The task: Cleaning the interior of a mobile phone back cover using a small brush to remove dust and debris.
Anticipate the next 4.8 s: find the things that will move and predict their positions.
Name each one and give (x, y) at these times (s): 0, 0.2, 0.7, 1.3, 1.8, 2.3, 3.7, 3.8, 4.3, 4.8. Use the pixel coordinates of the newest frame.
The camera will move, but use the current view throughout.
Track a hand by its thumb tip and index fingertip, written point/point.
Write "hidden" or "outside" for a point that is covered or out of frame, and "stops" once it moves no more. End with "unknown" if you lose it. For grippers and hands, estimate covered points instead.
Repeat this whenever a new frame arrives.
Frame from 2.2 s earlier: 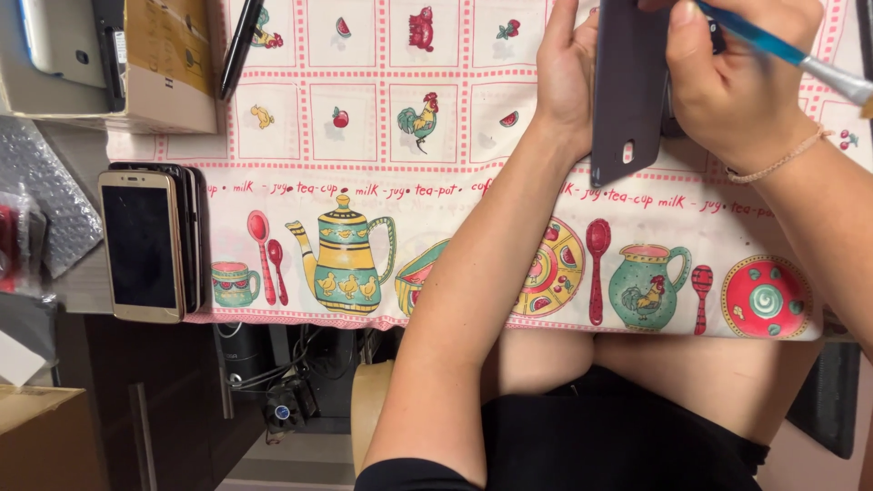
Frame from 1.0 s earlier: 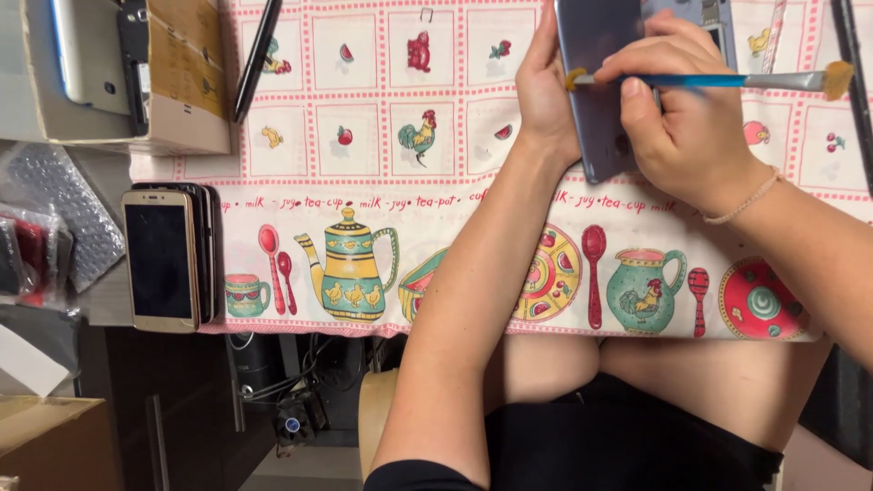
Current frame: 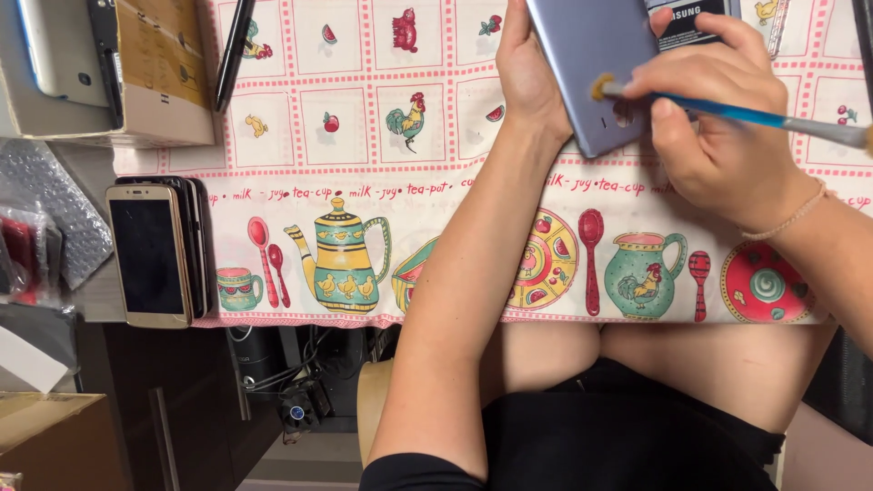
blue-gray phone back cover: (595, 48) (593, 46) (580, 45) (587, 29) (570, 10) (589, 4) outside outside outside outside
blue double-ended brush: (737, 113) (738, 136) (713, 184) (807, 74) stops
long black paintbrush: (869, 55) (869, 55) (869, 55) outside outside outside (791, 153) (798, 149) (767, 161) (722, 200)
left hand: outside outside outside outside outside outside (451, 10)/outside (451, 9)/outside (441, 5)/outside (441, 14)/outside
right hand: (661, 101)/(635, 106) (653, 128)/(625, 137) (650, 162)/(627, 164) (847, 2)/outside outside outside (654, 71)/(641, 51) (667, 60)/(657, 44) (666, 77)/(653, 47) (602, 146)/(590, 120)

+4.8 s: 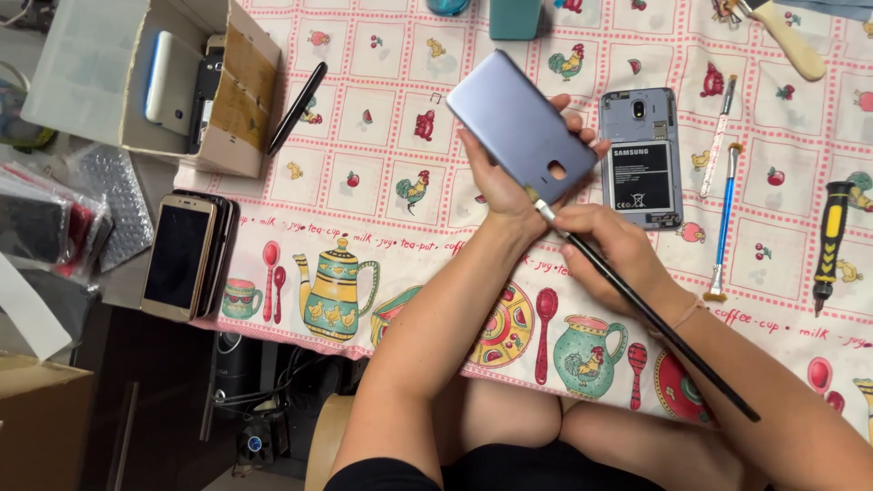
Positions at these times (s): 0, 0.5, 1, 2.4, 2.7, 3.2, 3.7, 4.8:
blue-gray phone back cover: (522, 128) (525, 128) (533, 130) (556, 130) (558, 131) (563, 129) (583, 142) (595, 141)
long black paintbrush: (642, 304) (648, 289) (658, 270) (656, 247) (648, 247) (620, 265) (652, 231) (655, 249)
left hand: (455, 128)/(564, 105) (462, 131)/(571, 108) (477, 134)/(587, 110) (498, 130)/(605, 109) (502, 132)/(606, 112) (510, 136)/(613, 121) (532, 141)/(620, 127) (553, 149)/(633, 137)
right hand: (569, 246)/(560, 224) (598, 232)/(577, 205) (610, 223)/(589, 190) (628, 204)/(620, 163) (618, 210)/(610, 165) (579, 240)/(572, 198) (631, 204)/(636, 154) (633, 219)/(625, 173)

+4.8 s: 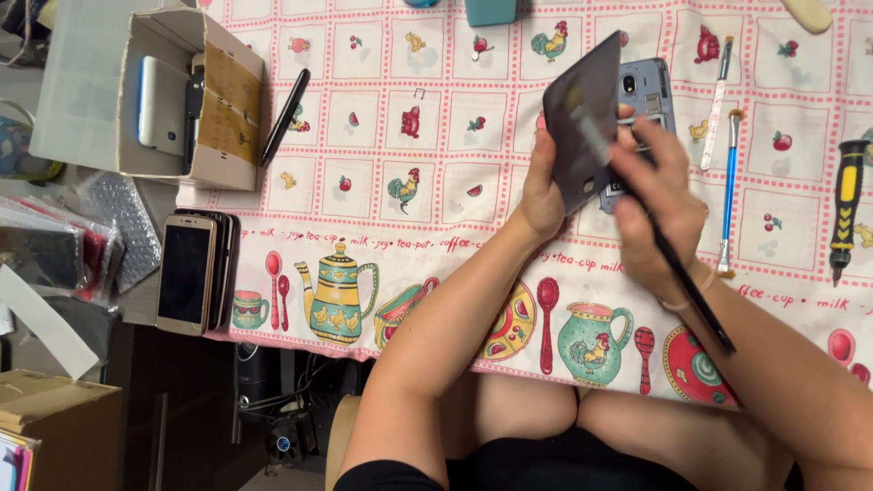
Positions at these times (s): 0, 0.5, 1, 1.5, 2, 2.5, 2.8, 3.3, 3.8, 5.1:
blue-gray phone back cover: (584, 120) (601, 123) (599, 121) (602, 159) (577, 163) (571, 145) (572, 145) (572, 141) (568, 148) (577, 112)
long black paintbrush: (652, 229) (673, 221) (672, 223) (721, 183) (647, 217) (647, 210) (652, 223) (631, 253) (666, 207) (632, 260)
left hand: (540, 133)/(625, 113) (561, 137)/(634, 152) (554, 127)/(640, 110) (576, 117)/(659, 150) (518, 100)/(617, 116) (485, 112)/(595, 108) (516, 116)/(596, 65) (499, 106)/(600, 66) (478, 130)/(594, 71) (466, 107)/(561, 70)
right hand: (626, 200)/(615, 151) (649, 183)/(652, 133) (648, 195)/(650, 141) (692, 146)/(689, 112) (611, 182)/(601, 155) (622, 171)/(614, 140) (609, 184)/(605, 147) (584, 215)/(565, 183) (634, 158)/(633, 125) (582, 202)/(568, 166)

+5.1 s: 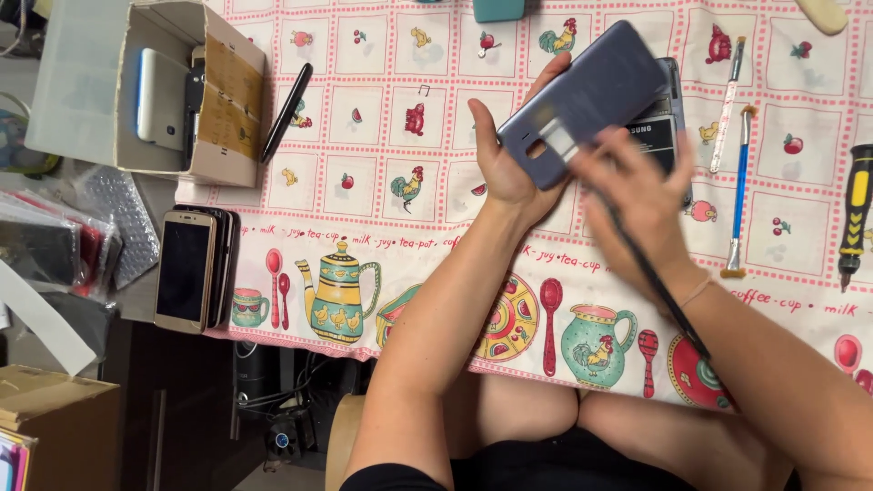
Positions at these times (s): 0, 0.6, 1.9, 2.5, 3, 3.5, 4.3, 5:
blue-gray phone back cover: (584, 105) (588, 108) (572, 104) (564, 106) (570, 108) (572, 112) (606, 112) (603, 115)
long black paintbrush: (637, 255) (666, 202) (683, 235) (694, 236) (666, 245) (639, 280) (615, 246) (705, 177)
left hand: (471, 98)/(568, 62) (468, 94)/(570, 66) (447, 103)/(546, 61) (463, 104)/(530, 70) (444, 105)/(534, 75) (458, 102)/(534, 84) (487, 90)/(587, 63) (505, 85)/(596, 70)
right hand: (587, 196)/(574, 159) (637, 155)/(631, 115) (631, 190)/(608, 165) (643, 179)/(623, 157) (616, 194)/(604, 175) (577, 232)/(560, 215) (579, 207)/(563, 175) (681, 129)/(684, 94)

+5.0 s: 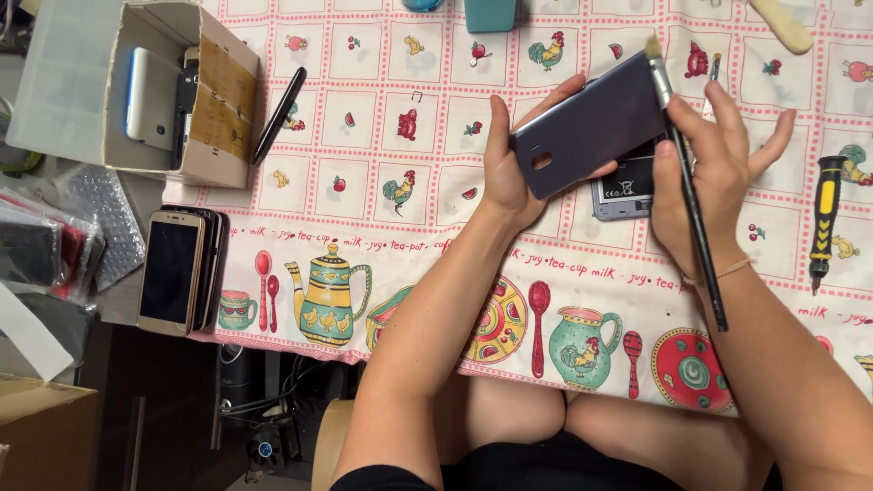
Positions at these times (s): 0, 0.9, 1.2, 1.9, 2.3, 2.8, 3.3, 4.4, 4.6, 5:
blue-gray phone back cover: (592, 124) (591, 122) (583, 122) (570, 100) (566, 97) (553, 89) (552, 94) (607, 141) (595, 125) (506, 100)
long black paintbrush: (687, 184) (624, 251) (687, 190) (643, 220) (610, 248) (632, 248) (678, 211) (669, 206) (646, 230) (627, 272)
left hand: (498, 93)/(585, 81) (479, 102)/(574, 82) (482, 99)/(572, 81) (492, 96)/(551, 59) (481, 104)/(544, 59) (468, 108)/(523, 59) (471, 103)/(524, 59) (630, 208)/(632, 133) (589, 181)/(599, 112) (461, 115)/(547, 77)
right hand: (665, 138)/(667, 106) (577, 212)/(561, 183) (658, 146)/(657, 116) (612, 178)/(609, 138) (573, 214)/(559, 181) (595, 202)/(584, 171) (656, 164)/(657, 136) (645, 179)/(644, 140) (619, 196)/(617, 152) (576, 225)/(554, 208)

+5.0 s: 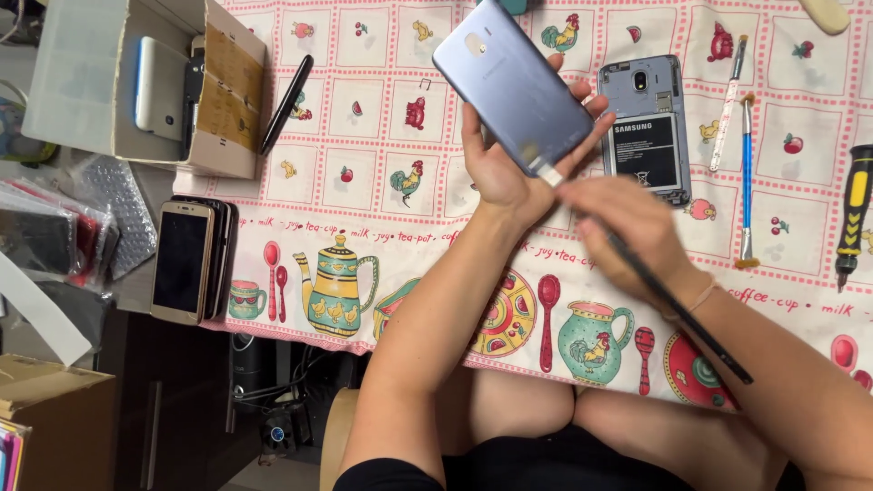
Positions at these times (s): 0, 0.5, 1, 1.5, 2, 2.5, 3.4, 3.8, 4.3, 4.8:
blue-gray phone back cover: (514, 86) (497, 96) (505, 92) (517, 94) (527, 94) (542, 100) (540, 103) (546, 108) (567, 123) (577, 127)
long black paintbrush: (637, 266) (655, 254) (639, 271) (637, 256) (650, 233) (669, 221) (627, 249) (631, 244) (651, 214) (649, 224)
left hand: (468, 102)/(558, 62) (446, 109)/(554, 80) (453, 111)/(561, 84) (466, 116)/(577, 89) (478, 111)/(589, 87) (501, 112)/(581, 76) (474, 111)/(591, 84) (478, 116)/(595, 82) (506, 125)/(618, 101) (520, 130)/(632, 112)
right hand: (585, 217)/(563, 198) (611, 202)/(592, 182) (586, 229)/(558, 206) (595, 212)/(581, 190) (626, 185)/(609, 147) (630, 171)/(620, 135) (587, 220)/(565, 186) (592, 214)/(570, 180) (631, 182)/(619, 146) (633, 190)/(617, 145)

